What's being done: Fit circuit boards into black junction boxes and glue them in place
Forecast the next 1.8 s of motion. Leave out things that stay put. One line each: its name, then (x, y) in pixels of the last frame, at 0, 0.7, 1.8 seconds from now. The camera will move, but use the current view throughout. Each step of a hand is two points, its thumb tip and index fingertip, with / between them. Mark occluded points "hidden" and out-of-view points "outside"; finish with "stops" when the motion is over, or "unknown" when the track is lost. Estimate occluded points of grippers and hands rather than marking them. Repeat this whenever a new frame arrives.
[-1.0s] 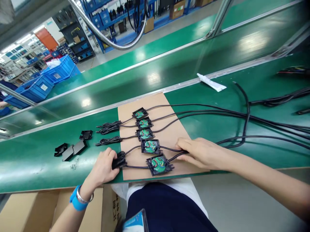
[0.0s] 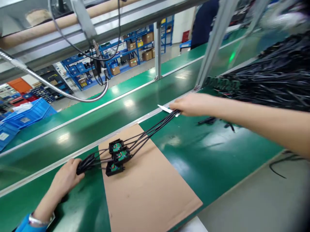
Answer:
bunch of black junction boxes with boards and cables: (118, 157) (99, 133) (78, 155)
black plastic junction box shells: (53, 214) (53, 214) outside
left hand: (82, 171)/(82, 164) (65, 167)/(62, 159) outside
right hand: (177, 113)/(173, 111) (112, 130)/(113, 128) (69, 221)/(67, 219)

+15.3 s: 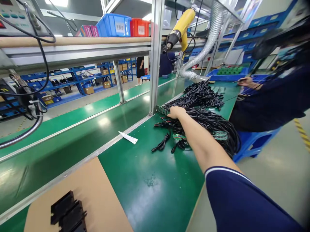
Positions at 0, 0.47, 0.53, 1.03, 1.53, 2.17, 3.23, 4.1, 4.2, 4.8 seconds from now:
bunch of green circuit boards with black cables: (165, 111) (203, 105) (201, 124) (132, 199) (104, 166) (91, 185) (83, 193) (129, 187) (131, 181) (106, 161)
right hand: (167, 110)/(170, 108) (216, 92)/(223, 100) (214, 121)/(214, 125) (177, 231)/(168, 211) (189, 184)/(168, 176) (177, 203)/(169, 191) outside/(141, 215) (155, 135)/(168, 150) (156, 137)/(167, 152) (131, 200)/(132, 195)

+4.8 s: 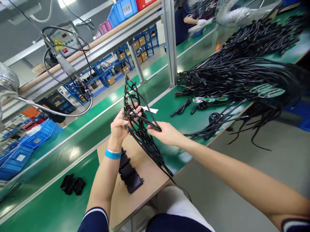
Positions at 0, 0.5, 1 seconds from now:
bunch of green circuit boards with black cables: (131, 111) (140, 99) (141, 105)
left hand: (130, 123)/(133, 105) (141, 122)/(141, 99) (127, 129)/(138, 111)
right hand: (149, 132)/(150, 132) (139, 129)/(140, 128) (166, 115)/(174, 113)

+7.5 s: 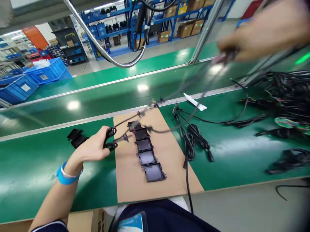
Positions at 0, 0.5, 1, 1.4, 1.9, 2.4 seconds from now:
bunch of green circuit boards with black cables: (144, 119) (150, 145) (150, 148) stops
round green circuit board with black cables: hidden (155, 131) (136, 124) stops
round green circuit board with black cables: hidden (152, 141) (153, 142) (153, 142) (155, 146) (147, 135)
left hand: (109, 148)/(113, 134) (123, 143)/(121, 143) (109, 129)/(104, 129) (110, 134)/(107, 134) (134, 151)/(135, 147) (124, 141)/(126, 141)

